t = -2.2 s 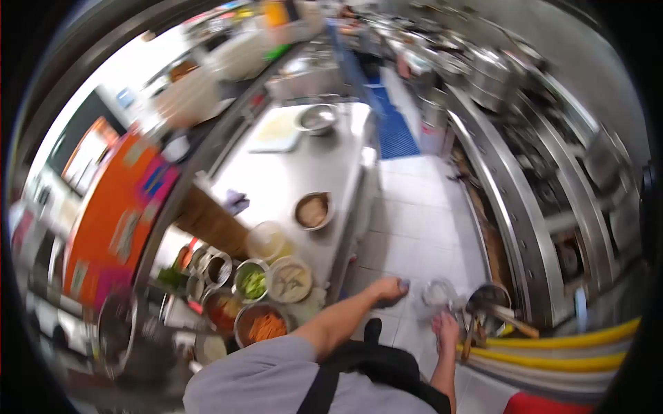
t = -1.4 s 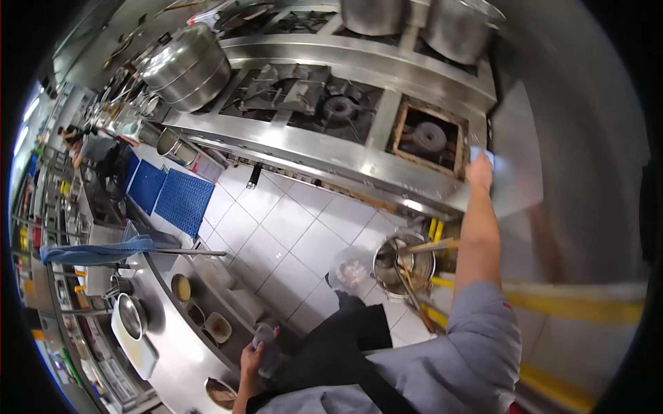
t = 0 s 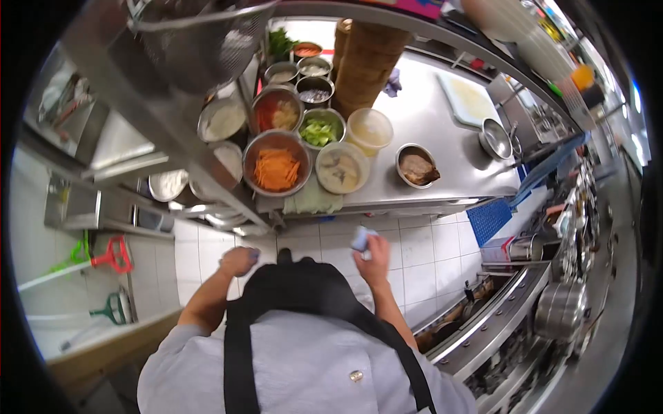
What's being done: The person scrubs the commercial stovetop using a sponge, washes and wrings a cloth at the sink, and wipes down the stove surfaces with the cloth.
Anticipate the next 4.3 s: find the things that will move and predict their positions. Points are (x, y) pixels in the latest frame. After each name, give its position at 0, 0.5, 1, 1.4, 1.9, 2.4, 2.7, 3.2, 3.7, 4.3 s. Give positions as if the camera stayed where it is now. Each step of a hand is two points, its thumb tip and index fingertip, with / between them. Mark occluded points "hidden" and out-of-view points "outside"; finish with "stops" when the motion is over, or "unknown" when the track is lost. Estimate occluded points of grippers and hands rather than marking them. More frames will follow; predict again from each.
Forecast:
gray-blue cloth: (252, 256) (213, 315) (175, 324) (110, 263) (59, 216) (84, 162) (122, 198) (210, 298) (326, 339) (480, 325)
light blue sponge: (363, 240) (207, 254) (136, 210) (99, 156) (78, 153) (61, 152) (61, 152) hidden hidden hidden
left hand: (256, 262)/(255, 257) (205, 306)/(204, 310) (167, 316)/(172, 323) (105, 259)/(109, 263) (53, 224)/(55, 219) (85, 160)/(87, 159) (128, 191)/(131, 194) (219, 269)/(221, 276) (333, 352)/(340, 356) (502, 294)/(501, 288)
right hand: (358, 251)/(367, 238) (210, 266)/(196, 255) (123, 208)/(128, 209) (90, 148)/(92, 152) (55, 154)/(58, 156) (84, 161)/(86, 153) (112, 195)/(117, 191) (204, 315)/(218, 317) (334, 347)/(350, 356) (462, 363)/(461, 362)

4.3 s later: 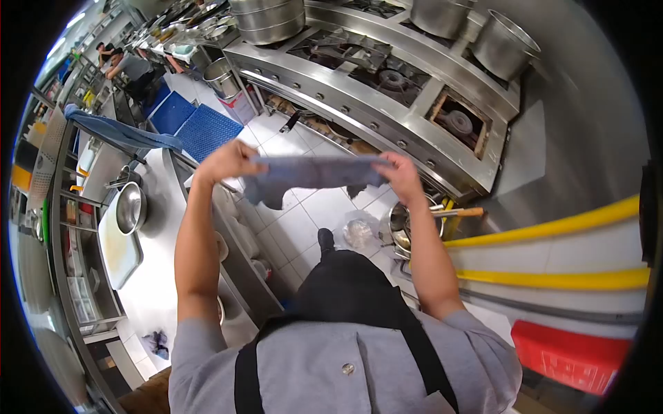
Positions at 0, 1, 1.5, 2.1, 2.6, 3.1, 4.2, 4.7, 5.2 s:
gray-blue cloth: (314, 174) (302, 97) (305, 80) (324, 63) (396, 101) (477, 157) (384, 102) (404, 55) (401, 49)
left hand: (261, 166)/(256, 168) (279, 93)/(286, 87) (300, 79)/(301, 83) (276, 93)/(280, 92) (322, 100)/(322, 103) (376, 106)/(374, 109) (382, 79)/(391, 91) (396, 52)/(401, 63) (371, 70)/(374, 79)
right hand: (373, 166)/(372, 165) (322, 107)/(329, 101) (283, 86)/(291, 78) (314, 69)/(326, 65) (390, 110)/(400, 103) (472, 162)/(482, 158) (404, 105)/(405, 113) (412, 61)/(409, 52) (399, 52)/(397, 49)

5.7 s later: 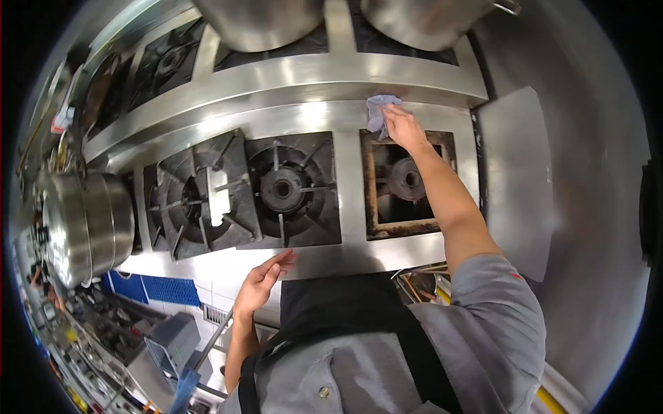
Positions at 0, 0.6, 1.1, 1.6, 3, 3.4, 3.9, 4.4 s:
gray-blue cloth: (382, 112) (463, 114) (473, 162) (472, 246) (351, 138) (350, 209) (359, 273) (338, 266)
left hand: (280, 265)/(290, 251) (309, 272)/(317, 260) (351, 267)/(355, 249) (371, 250)/(381, 242) (281, 287)/(295, 276) (262, 315)/(279, 302) (270, 331)/(287, 319) (260, 338)/(276, 326)
right hand: (389, 117)/(380, 105) (458, 113)/(464, 114) (470, 166)/(481, 164) (468, 248)/(479, 246) (345, 147)/(335, 137) (353, 220)/(339, 210) (358, 277)/(346, 271) (338, 278)/(341, 263)

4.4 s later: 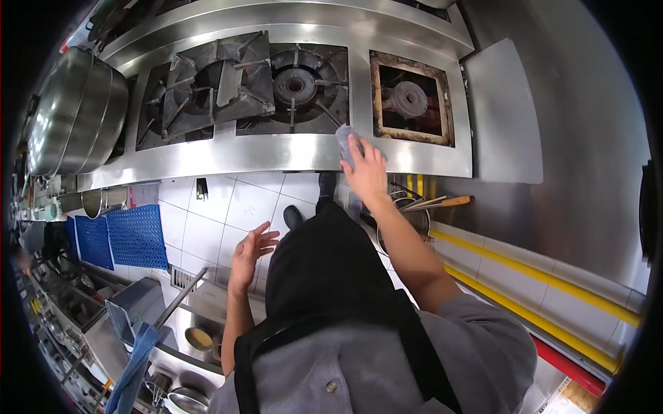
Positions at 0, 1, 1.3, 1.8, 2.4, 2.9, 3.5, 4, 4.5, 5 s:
gray-blue cloth: (350, 145) (362, 154) (397, 146) (311, 163) outside (470, 36) (312, 25) (341, 9) (448, 46) outside
left hand: (250, 230)/(269, 224) (249, 241)/(266, 238) (250, 233)/(267, 229) (248, 227)/(266, 225) (266, 184)/(281, 188) (284, 159)/(297, 172) (224, 155)/(242, 164) (203, 143)/(223, 153) (229, 177)/(251, 186) (252, 156)/(271, 167)
right hand: (349, 159)/(354, 141) (352, 159)/(355, 142) (397, 157)/(400, 144) (307, 174)/(301, 163) outside (464, 31)/(465, 30) (342, 23)/(328, 14) outside (481, 37)/(469, 38) outside

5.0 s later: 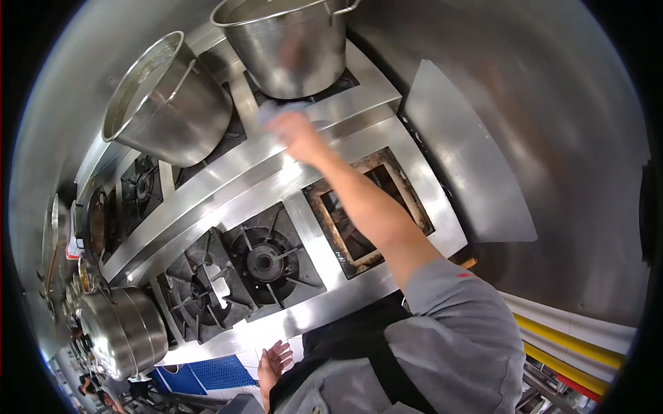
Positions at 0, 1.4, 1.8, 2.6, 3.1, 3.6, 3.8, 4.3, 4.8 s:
gray-blue cloth: (282, 113) (295, 210) (341, 303) outside outside outside outside outside outside
left hand: (262, 349)/(281, 343) (278, 398)/(289, 390) (243, 409)/(251, 395) outside outside outside outside outside outside
right hand: (282, 135)/(270, 128) (303, 226)/(295, 216) (345, 313)/(339, 307) outside outside outside outside outside outside

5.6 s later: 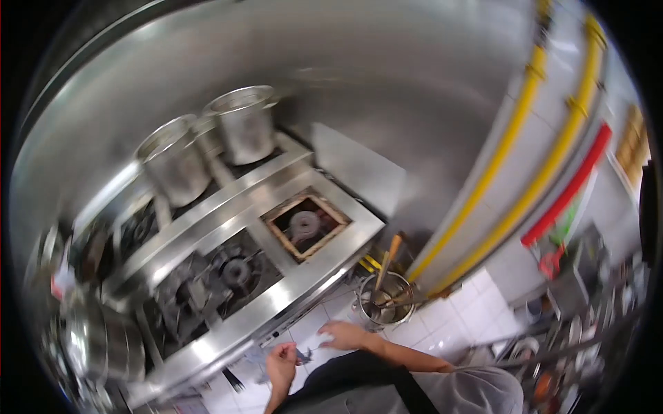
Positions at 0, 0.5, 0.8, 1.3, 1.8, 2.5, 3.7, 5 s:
gray-blue cloth: (278, 356) (428, 320) (482, 347) (528, 338) (552, 299) (569, 272) (587, 245) (606, 259)
left hand: (292, 346)/(294, 345) (407, 337)/(405, 334) (479, 349)/(477, 345) (527, 336)/(524, 335) (546, 289)/(548, 288) (568, 262)/(566, 261) (581, 242)/(580, 243) (601, 258)/(605, 255)
right hand: (322, 344)/(321, 335) (423, 339)/(422, 333) (488, 348)/(488, 345) (528, 341)/(526, 339) (565, 296)/(562, 297) (575, 277)/(576, 279) (587, 251)/(588, 249) (612, 255)/(610, 256)

